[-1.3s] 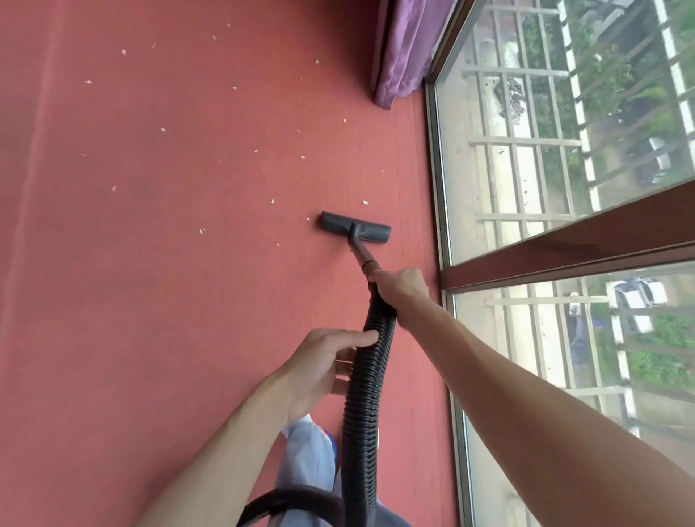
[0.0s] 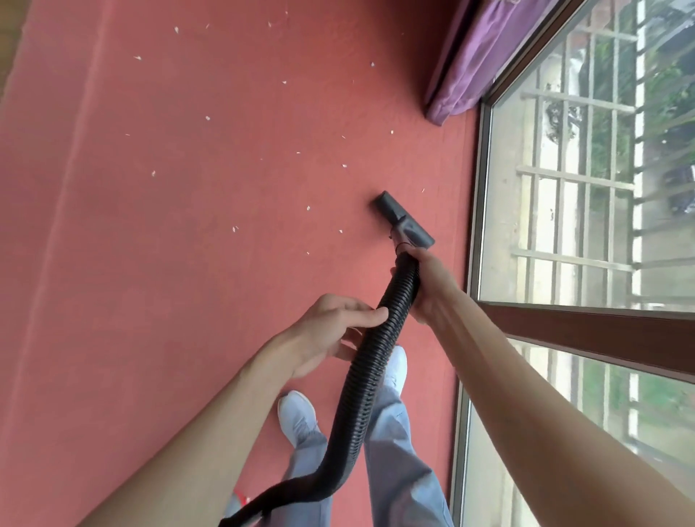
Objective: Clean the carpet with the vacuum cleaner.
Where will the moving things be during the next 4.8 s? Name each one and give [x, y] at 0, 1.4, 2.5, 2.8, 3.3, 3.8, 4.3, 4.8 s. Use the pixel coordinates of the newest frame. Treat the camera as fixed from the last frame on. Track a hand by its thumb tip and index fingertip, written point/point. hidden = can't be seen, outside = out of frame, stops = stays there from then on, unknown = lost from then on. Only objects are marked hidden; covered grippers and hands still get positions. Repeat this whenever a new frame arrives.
vacuum cleaner with black hose and floor nozzle: [402, 285] [421, 266] [363, 416] [356, 401] [317, 415] [311, 403] [292, 420] [291, 428]
left hand: [389, 315]/[388, 326] [423, 297]/[416, 308] [381, 465]/[381, 475] [364, 464]/[365, 464] [327, 469]/[334, 470] [311, 470]/[322, 474] [291, 493]/[303, 498] [297, 501]/[313, 500]
right hand: [400, 249]/[394, 261] [414, 235]/[424, 248] [352, 362]/[366, 376] [337, 345]/[351, 347] [302, 359]/[317, 363] [300, 349]/[313, 354] [287, 375]/[303, 372] [287, 384]/[297, 379]

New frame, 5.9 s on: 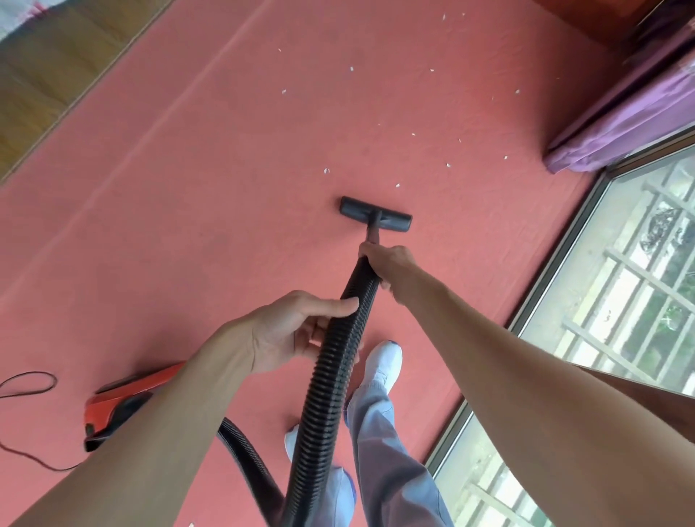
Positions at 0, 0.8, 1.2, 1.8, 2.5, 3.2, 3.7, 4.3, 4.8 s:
vacuum cleaner with black hose and floor nozzle: [362, 285] [375, 230] [377, 212] [379, 180] [342, 203] [306, 216] [289, 215] [257, 118] [222, 81]
left hand: [365, 312]/[364, 336] [377, 240]/[373, 268] [378, 220]/[378, 245] [377, 180]/[369, 205] [337, 228]/[352, 261] [307, 239]/[307, 240] [287, 234]/[274, 205] [254, 139]/[238, 113] [220, 90]/[206, 70]
right hand: [359, 253]/[366, 264] [376, 209]/[376, 225] [388, 195]/[371, 213] [385, 171]/[379, 188] [337, 188]/[337, 192] [302, 189]/[304, 194] [290, 195]/[296, 198] [260, 113]/[262, 116] [222, 67]/[231, 68]

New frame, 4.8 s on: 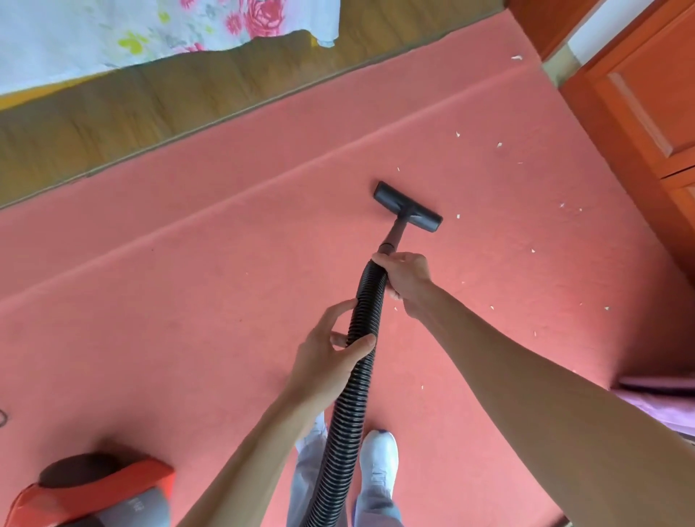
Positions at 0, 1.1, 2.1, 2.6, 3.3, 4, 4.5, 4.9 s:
vacuum cleaner with black hose and floor nozzle: [370, 293] [378, 207] [379, 230] [449, 251] [467, 235] [467, 231] [456, 276] [488, 330]
left hand: [373, 336]/[366, 299] [376, 220]/[377, 220] [367, 231]/[368, 249] [454, 254]/[456, 267] [485, 253]/[478, 267] [482, 251]/[476, 268] [462, 278]/[472, 285] [485, 332]/[497, 341]
right hand: [370, 256]/[378, 262] [378, 186]/[379, 195] [379, 214]/[376, 233] [448, 232]/[448, 245] [461, 220]/[457, 233] [461, 216]/[459, 228] [450, 259]/[437, 267] [480, 309]/[467, 316]

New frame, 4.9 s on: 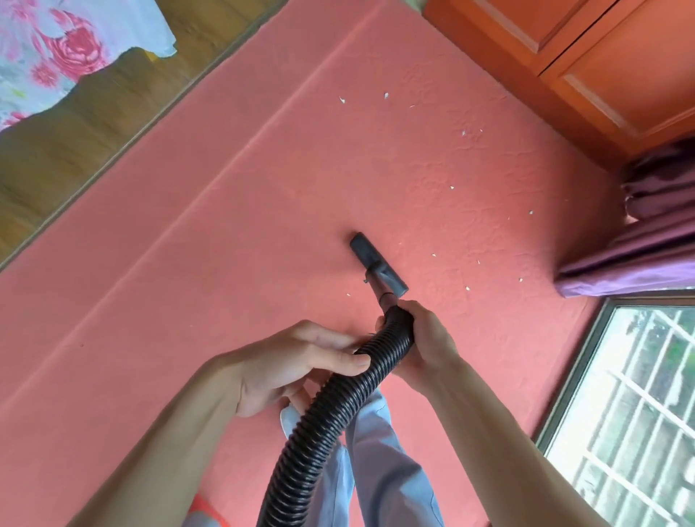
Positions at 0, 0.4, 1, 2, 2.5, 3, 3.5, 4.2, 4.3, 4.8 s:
vacuum cleaner with black hose and floor nozzle: [393, 335] [431, 343] [458, 309] [518, 382] [596, 369] [553, 373] [517, 424] [529, 383] [525, 366] [529, 453]
left hand: [371, 364]/[391, 359] [426, 377]/[442, 360] [458, 336]/[469, 329] [524, 407]/[536, 414] [605, 401]/[616, 397] [605, 415]/[586, 431] [563, 483]/[549, 501] [571, 428]/[566, 446] [567, 406]/[563, 426] [578, 517]/outside
right hand: [390, 305]/[384, 314] [424, 309]/[418, 321] [453, 285]/[437, 295] [502, 340]/[496, 345] [565, 318]/[568, 326] [525, 314]/[516, 328] [493, 375]/[488, 379] [504, 338]/[502, 345] [503, 323]/[498, 329] [502, 405]/[497, 411]

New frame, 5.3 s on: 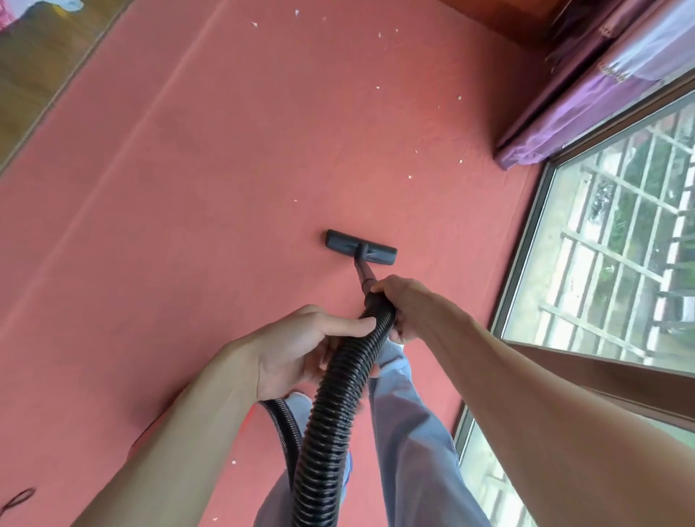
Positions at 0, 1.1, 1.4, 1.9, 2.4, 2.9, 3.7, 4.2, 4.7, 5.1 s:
vacuum cleaner with black hose and floor nozzle: [376, 315] [380, 330] [380, 306] [342, 272] [303, 257] [290, 240] [278, 230] [282, 226] [394, 188] [441, 186]
left hand: [381, 328]/[384, 354] [391, 350]/[390, 377] [391, 323]/[396, 352] [354, 292]/[361, 320] [307, 277]/[320, 301] [281, 248]/[298, 274] [259, 237]/[277, 263] [265, 232]/[280, 260] [384, 178]/[383, 212] [456, 177]/[448, 207]
right hand: [371, 296]/[372, 305] [370, 307]/[373, 316] [369, 288]/[372, 298] [326, 245]/[332, 255] [296, 234]/[299, 253] [290, 223]/[291, 233] [280, 213]/[280, 232] [287, 209]/[284, 235] [399, 185]/[384, 198] [434, 187]/[421, 200]

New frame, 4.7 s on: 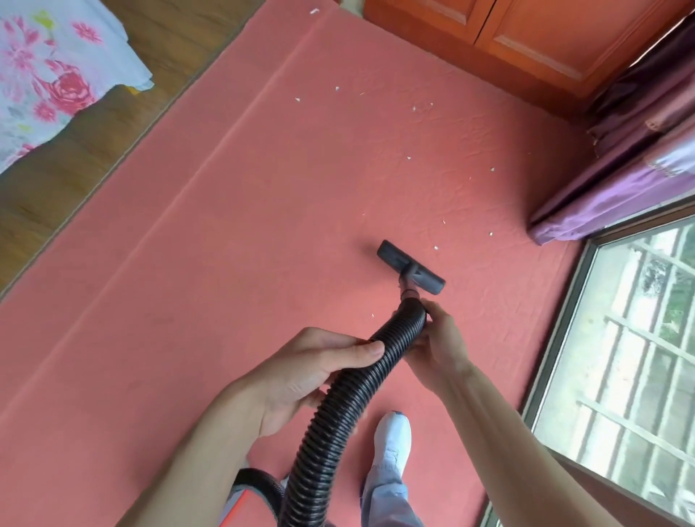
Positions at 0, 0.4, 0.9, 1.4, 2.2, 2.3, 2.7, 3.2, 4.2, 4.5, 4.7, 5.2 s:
vacuum cleaner with black hose and floor nozzle: [405, 323] [458, 317] [484, 255] [468, 212] [537, 179] [539, 176] [543, 179] [517, 189] [530, 120] [543, 116] [550, 102] [570, 105]
left hand: [385, 349]/[385, 371] [467, 342]/[459, 365] [505, 268]/[500, 284] [479, 218]/[477, 230] [553, 163]/[549, 179] [554, 160]/[551, 175] [560, 162]/[554, 180] [533, 172]/[521, 200] [549, 94]/[546, 115] [567, 90]/[551, 113] [570, 78]/[566, 100] [590, 86]/[574, 109]
right hand: [414, 303]/[399, 311] [453, 302]/[439, 312] [483, 241]/[465, 247] [463, 207]/[448, 212] [527, 178]/[512, 181] [532, 176]/[513, 180] [540, 176]/[514, 192] [514, 174]/[505, 194] [510, 123]/[504, 138] [532, 107]/[520, 132] [533, 110]/[534, 122] [564, 96]/[552, 117]

